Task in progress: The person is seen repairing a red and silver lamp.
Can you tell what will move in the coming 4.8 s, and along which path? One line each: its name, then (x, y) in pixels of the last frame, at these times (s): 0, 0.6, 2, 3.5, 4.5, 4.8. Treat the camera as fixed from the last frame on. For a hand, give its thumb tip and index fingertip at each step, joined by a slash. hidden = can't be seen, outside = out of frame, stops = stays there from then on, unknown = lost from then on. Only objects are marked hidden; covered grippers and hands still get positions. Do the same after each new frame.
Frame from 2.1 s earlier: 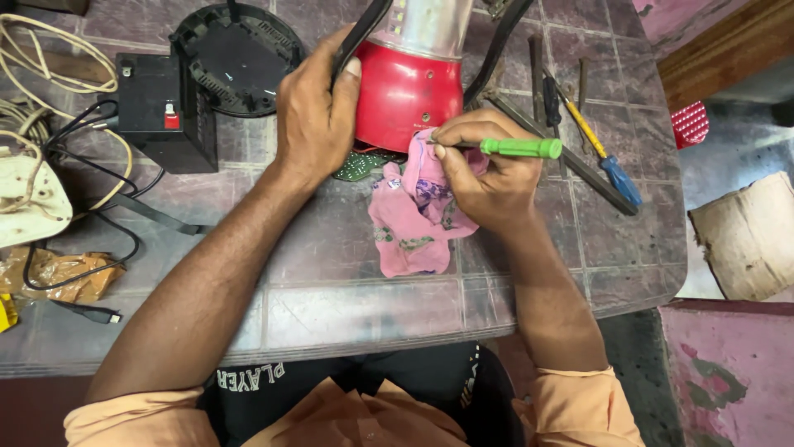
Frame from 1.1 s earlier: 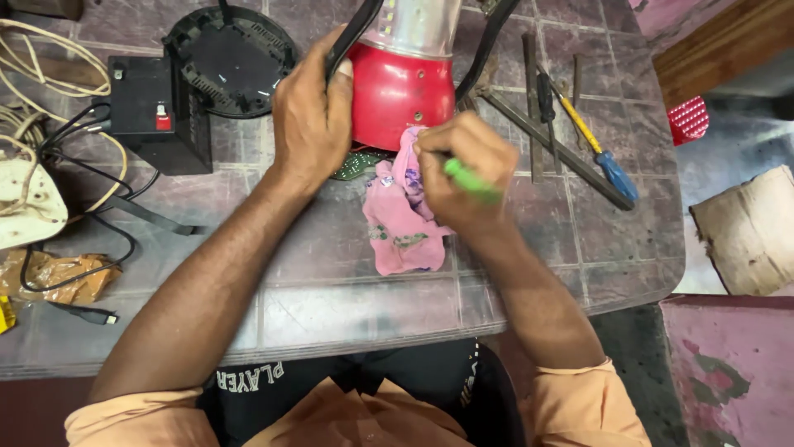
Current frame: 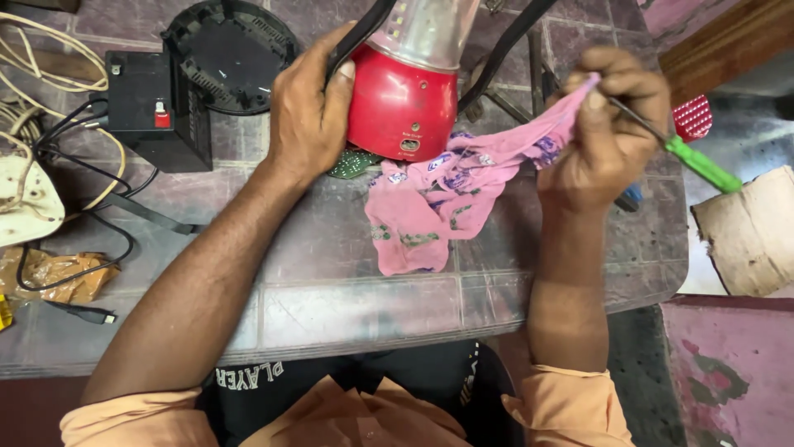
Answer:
red and silver lamp: (407, 75) (390, 52) (403, 59) stops
green-handled screwdriver: (676, 147) (544, 113) (486, 180) (484, 176) (502, 142) (484, 162)
pink patterned cloth: (447, 192) (423, 212) (415, 207) stops
left hand: (344, 64)/(349, 25) (319, 46)/(323, 20) (339, 56)/(339, 21) (337, 55)/(337, 23) (343, 59)/(341, 22) (338, 58)/(334, 15)
right hand: (593, 96)/(611, 94) (452, 138)/(446, 133) (440, 139)/(439, 114) (423, 141)/(446, 139) (435, 134)/(452, 134) (422, 135)/(440, 138)

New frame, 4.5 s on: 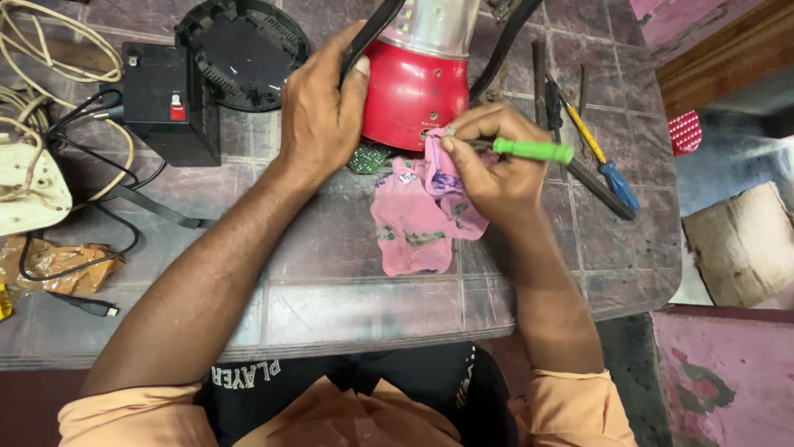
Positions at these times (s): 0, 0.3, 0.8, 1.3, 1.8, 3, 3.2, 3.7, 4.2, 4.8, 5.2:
red and silver lamp: (419, 67) (418, 65) (416, 71) (420, 73) (416, 74) (415, 70) (413, 64) (415, 73) (402, 63) (386, 53) (390, 61)
green-handled screwdriver: (511, 147) (494, 165) (467, 166) (501, 157) (513, 162) (487, 158) (486, 157) (652, 60) (538, 111) (446, 183) (661, 62)
pink patterned cloth: (424, 211) (421, 211) (415, 216) (411, 214) (418, 208) (413, 208) (410, 205) (435, 198) (450, 198) (439, 209) (466, 217)
left hand: (359, 60)/(359, 23) (355, 58)/(354, 16) (353, 66)/(358, 29) (359, 70)/(360, 25) (357, 68)/(359, 28) (360, 69)/(355, 24) (360, 66)/(351, 25) (358, 68)/(356, 33) (338, 53)/(335, 27) (314, 37)/(307, 23) (316, 41)/(314, 50)
right hand: (446, 137)/(462, 137) (434, 137)/(452, 141) (424, 138)/(434, 145) (434, 141)/(447, 149) (456, 131)/(466, 134) (442, 126)/(446, 125) (443, 115)/(450, 120) (587, 90)/(584, 86) (570, 115)/(560, 117) (469, 202)/(467, 214) (628, 98)/(603, 91)

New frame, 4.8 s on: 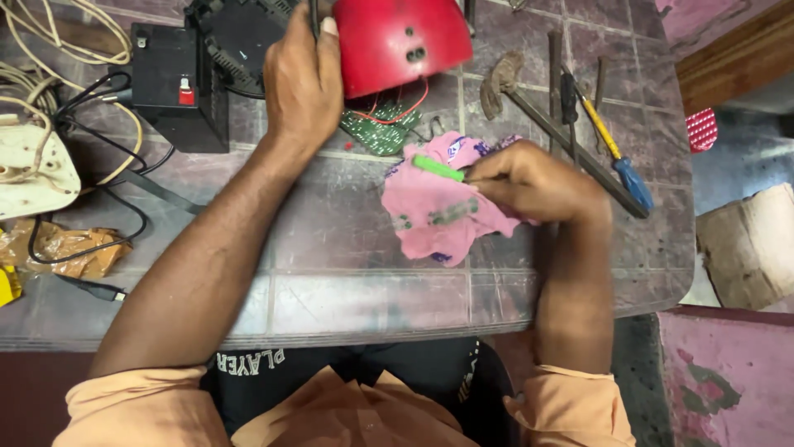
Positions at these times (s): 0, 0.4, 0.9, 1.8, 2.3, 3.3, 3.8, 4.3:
red and silver lamp: (399, 40) (403, 49) (410, 64) (417, 67) (397, 74) (398, 89) stops
green-handled screwdriver: (457, 175) (688, 52) (641, 121) (481, 123) (471, 119) (494, 130) (495, 134) (488, 139)
pink patterned cloth: (449, 201) (473, 212) stops
left hand: (327, 21)/(320, 7) (329, 25)/(326, 36) (341, 29)/(331, 51) (373, 48)/(360, 36) (403, 95)/(360, 20) (387, 104)/(356, 41) (389, 107)/(355, 45) (399, 112)/(366, 47)
right hand: (480, 196)/(477, 207) (651, 90)/(624, 82) (615, 82)/(603, 62) (434, 130)/(461, 75) (442, 138)/(463, 67) (499, 136)/(482, 114) (496, 141)/(481, 119) (493, 126)/(479, 111)

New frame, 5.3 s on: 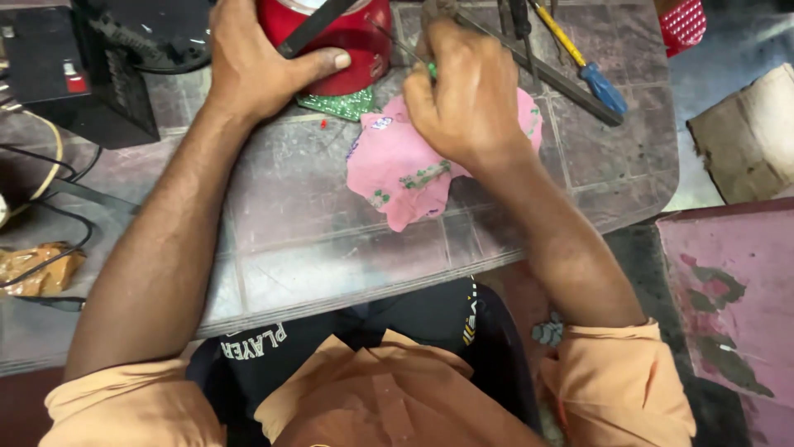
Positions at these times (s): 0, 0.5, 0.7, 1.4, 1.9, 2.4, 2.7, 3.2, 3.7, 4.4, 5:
green-handled screwdriver: (424, 65) (431, 65) (443, 68) (439, 63) (439, 60) (439, 61) (448, 73) (450, 72) (451, 73) (443, 65) (439, 61)
right hand: (422, 67)/(432, 56) (427, 75)/(426, 31) (441, 60)/(452, 54) (449, 50)/(454, 64) (454, 53)/(455, 58) (437, 64)/(446, 62) (435, 63)/(438, 59) (440, 63)/(442, 56) (441, 63)/(443, 59) (455, 58)/(452, 58) (438, 61)/(446, 49)

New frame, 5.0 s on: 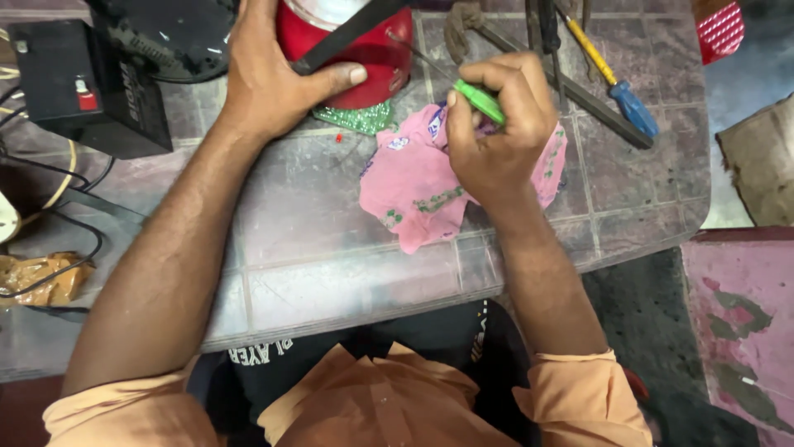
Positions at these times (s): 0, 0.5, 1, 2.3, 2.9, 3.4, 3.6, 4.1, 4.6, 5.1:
red and silver lamp: (344, 43) outside outside outside (347, 4) (346, 1) (348, 1) outside (377, 47) (357, 27)
green-handled screwdriver: (459, 86) (459, 91) (459, 98) (440, 57) (446, 64) (386, 139) (368, 163) (483, 78) (463, 104) (440, 131)
left hand: (352, 76)/outside (355, 82)/outside (357, 84)/outside (362, 83)/outside (363, 83)/outside (362, 83)/outside (362, 78)/outside outside (294, 11)/(321, 9) outside
right hand: (458, 85)/(468, 74) (442, 95)/(461, 80) (446, 95)/(462, 78) (397, 40)/(401, 42) (399, 40)/(408, 43) (373, 132)/(372, 133) (349, 167)/(355, 163) (425, 55)/(446, 47) (466, 55)/(427, 43) (389, 75)/(434, 2)

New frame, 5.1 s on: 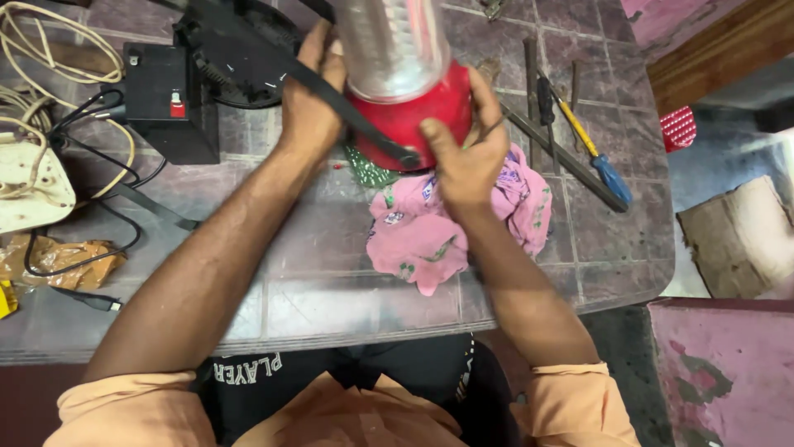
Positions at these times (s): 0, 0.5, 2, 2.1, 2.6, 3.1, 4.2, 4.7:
red and silver lamp: (399, 81) (328, 100) (447, 72) (476, 75) (497, 110) (507, 112) (452, 99) (453, 97)
green-handled screwdriver: (464, 170) (444, 191) (486, 157) hidden hidden hidden (559, 90) (582, 98)
left hand: (337, 49)/(327, 19) (271, 31)/(335, 29) (426, 140)/(360, 9) (444, 162)/(388, 16) (453, 195)/(445, 74) (457, 187)/(435, 79) (380, 127)/(344, 18) (379, 106)/(363, 13)
right hand: (427, 121)/(466, 71) (417, 166)/(429, 121) (482, 130)/(484, 89) (543, 115)/(548, 78) (576, 91)/(585, 72) (593, 95)/(585, 72) (512, 97)/(516, 83) (529, 92)/(523, 91)

